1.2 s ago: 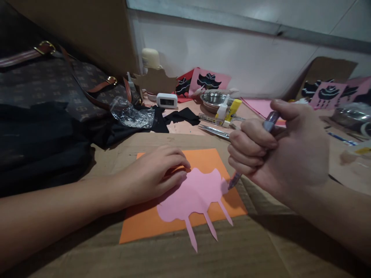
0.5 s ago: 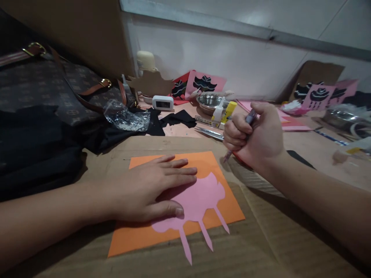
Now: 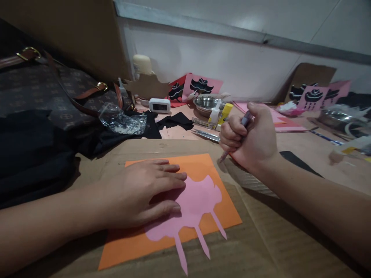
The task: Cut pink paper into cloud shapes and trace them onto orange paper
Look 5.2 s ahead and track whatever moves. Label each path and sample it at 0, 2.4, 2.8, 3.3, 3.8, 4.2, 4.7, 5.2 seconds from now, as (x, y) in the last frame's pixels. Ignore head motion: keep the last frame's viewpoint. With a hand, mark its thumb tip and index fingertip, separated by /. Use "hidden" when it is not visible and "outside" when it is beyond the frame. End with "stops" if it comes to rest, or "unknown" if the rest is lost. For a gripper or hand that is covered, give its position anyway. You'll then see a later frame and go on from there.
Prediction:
left hand: (179, 208)/(187, 192) (162, 252)/(182, 178) (177, 244)/(188, 176) (175, 239)/(187, 177) (175, 238)/(187, 178) (174, 237)/(186, 177) (176, 240)/(186, 178) (177, 239)/(187, 178)
right hand: (243, 101)/(249, 133) (250, 101)/(250, 134) (246, 104)/(248, 134) (245, 103)/(249, 134) (242, 106)/(248, 136) (240, 111)/(247, 137) (240, 109)/(246, 137) (243, 105)/(248, 135)

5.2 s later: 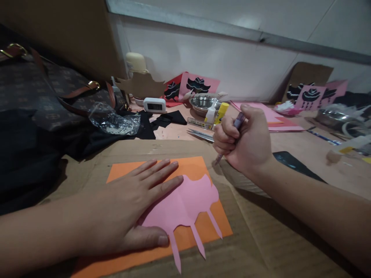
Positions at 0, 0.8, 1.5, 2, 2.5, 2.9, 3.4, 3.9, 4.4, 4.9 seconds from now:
pink paper cloud cutout: (180, 202) (179, 197) (174, 190) (168, 191) (167, 189) (172, 207) stops
purple pen: (231, 136) (205, 140) (188, 155) (194, 148) (214, 178) (224, 179) (223, 188) (222, 184) (220, 183) (219, 182)
left hand: (167, 247)/(181, 180) (171, 226)/(167, 180) (169, 209)/(165, 184) (162, 184)/(164, 189) (159, 181)/(162, 185) (162, 185)/(152, 196) (169, 188)/(160, 192) (166, 184)/(156, 192) stops
right hand: (237, 104)/(242, 136) (196, 137)/(184, 138) (183, 209)/(181, 181) (179, 189)/(177, 186) (193, 202)/(186, 180) (186, 166)/(185, 167) (179, 176)/(190, 182) (177, 178)/(192, 184) (177, 177)/(189, 182) (176, 178)/(188, 182)

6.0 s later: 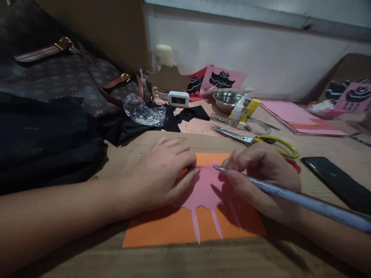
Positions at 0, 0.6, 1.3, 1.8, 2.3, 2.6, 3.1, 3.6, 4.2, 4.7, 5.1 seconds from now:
purple pen: (287, 195) (266, 176) (267, 175) (289, 185) (278, 205) (272, 198) (256, 190) stops
left hand: (198, 171)/(188, 175) (198, 175)/(186, 181) (196, 175)/(185, 182) (196, 173)/(191, 177) (198, 170)/(194, 174) (196, 175)/(189, 180) stops
right hand: (224, 171)/(240, 176) (210, 169)/(227, 176) (211, 168)/(228, 176) (231, 160)/(247, 172) (235, 190)/(235, 183) (215, 183)/(227, 188) (207, 179)/(216, 183) stops

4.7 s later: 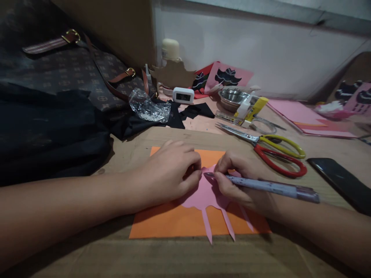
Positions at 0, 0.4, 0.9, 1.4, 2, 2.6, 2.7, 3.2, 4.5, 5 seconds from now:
pink paper cloud cutout: (207, 190) (207, 189) (218, 177) (214, 163) (206, 175) (204, 175) (204, 175) (204, 175) (204, 168) (204, 169)
purple pen: (262, 185) (262, 186) (283, 170) (277, 177) (273, 184) (264, 180) (263, 180) (264, 179) (274, 188) (274, 185)
left hand: (200, 172)/(194, 175) (201, 173)/(194, 175) (201, 162)/(198, 164) (202, 157)/(199, 160) (196, 165)/(189, 169) (196, 165)/(188, 169) (195, 165)/(187, 170) (196, 165)/(189, 169) (194, 160)/(186, 166) (193, 160)/(186, 166)
right hand: (213, 172)/(222, 179) (212, 174)/(222, 180) (251, 144)/(239, 139) (238, 152)/(238, 150) (216, 172)/(228, 177) (212, 170)/(223, 177) (211, 170)/(222, 177) (211, 169)/(224, 177) (217, 180)/(229, 186) (216, 178)/(229, 185)

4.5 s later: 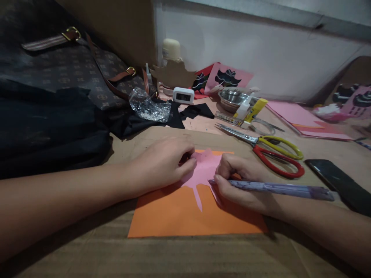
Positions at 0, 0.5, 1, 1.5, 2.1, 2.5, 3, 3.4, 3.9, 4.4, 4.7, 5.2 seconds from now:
pink paper cloud cutout: (203, 168) (203, 168) (202, 160) stops
purple pen: (272, 188) (272, 185) (286, 172) (271, 158) (276, 155) (283, 163) (272, 157) (270, 156) (282, 180) (273, 181) (273, 179) (285, 180)
left hand: (193, 160)/(186, 166) (192, 159)/(186, 165) (189, 152)/(182, 156) stops
right hand: (216, 180)/(228, 186) (215, 178)/(228, 185) (223, 161)/(235, 175) (218, 158)/(238, 166) (222, 151)/(240, 163) (224, 158)/(243, 171) (224, 159)/(240, 167) (223, 160)/(239, 168) (216, 169)/(230, 176) (211, 173)/(229, 181) (212, 172)/(229, 180) (217, 168)/(233, 177)

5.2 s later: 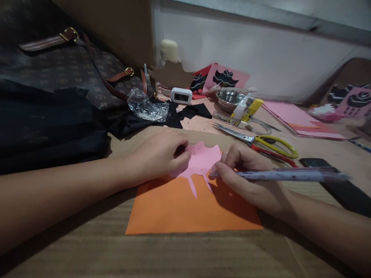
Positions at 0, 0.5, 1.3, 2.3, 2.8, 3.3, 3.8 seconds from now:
pink paper cloud cutout: (200, 160) (203, 163) (202, 164) (204, 167) (207, 168) (207, 168) (207, 154)
purple pen: (277, 176) (271, 186) (261, 204) (310, 118) (298, 129) (289, 106) (254, 114)
left hand: (187, 153)/(178, 157) (189, 155)/(183, 159) (189, 156)/(183, 161) (191, 156)/(183, 164) (191, 156)/(184, 163) (190, 156)/(184, 164) (198, 145)/(187, 152)

